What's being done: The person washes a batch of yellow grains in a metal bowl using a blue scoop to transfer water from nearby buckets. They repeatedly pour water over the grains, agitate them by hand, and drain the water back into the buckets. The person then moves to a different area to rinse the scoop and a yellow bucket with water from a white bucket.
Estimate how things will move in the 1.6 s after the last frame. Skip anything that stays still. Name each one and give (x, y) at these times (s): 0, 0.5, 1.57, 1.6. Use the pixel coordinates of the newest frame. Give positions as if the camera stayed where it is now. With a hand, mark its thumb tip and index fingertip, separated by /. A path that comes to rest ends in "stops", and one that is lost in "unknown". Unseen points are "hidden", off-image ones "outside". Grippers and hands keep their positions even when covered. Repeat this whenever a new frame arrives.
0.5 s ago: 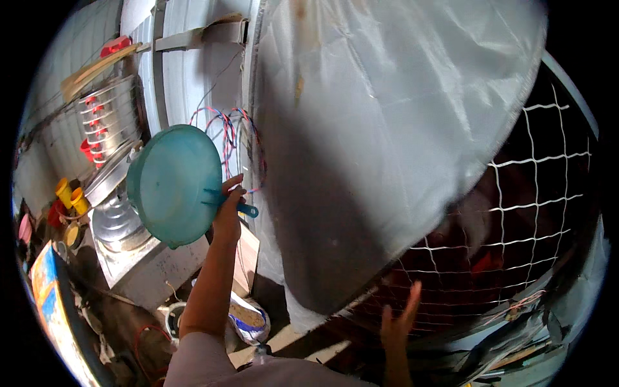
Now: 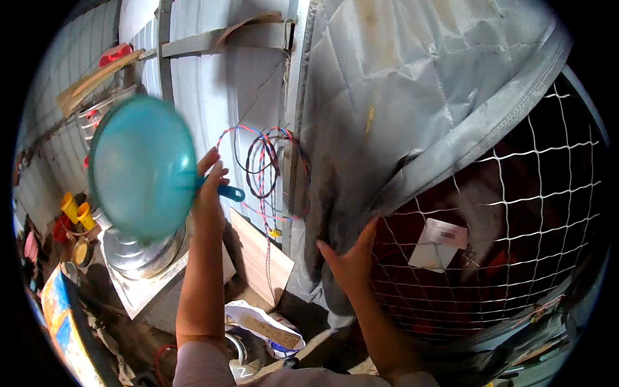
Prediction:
teal plastic water scoop: (145, 168) (182, 111) (190, 220) (178, 246)
gray tarp curtain: (406, 111) (349, 74) (329, 131) (324, 133)
left hand: (222, 167)/(220, 155) (231, 153)/(233, 153) (250, 246)/(249, 246) (236, 268)/(236, 267)
right hand: (326, 246)/(376, 217) (287, 178)/(312, 164) (339, 213)/(343, 193) (343, 220)/(347, 199)

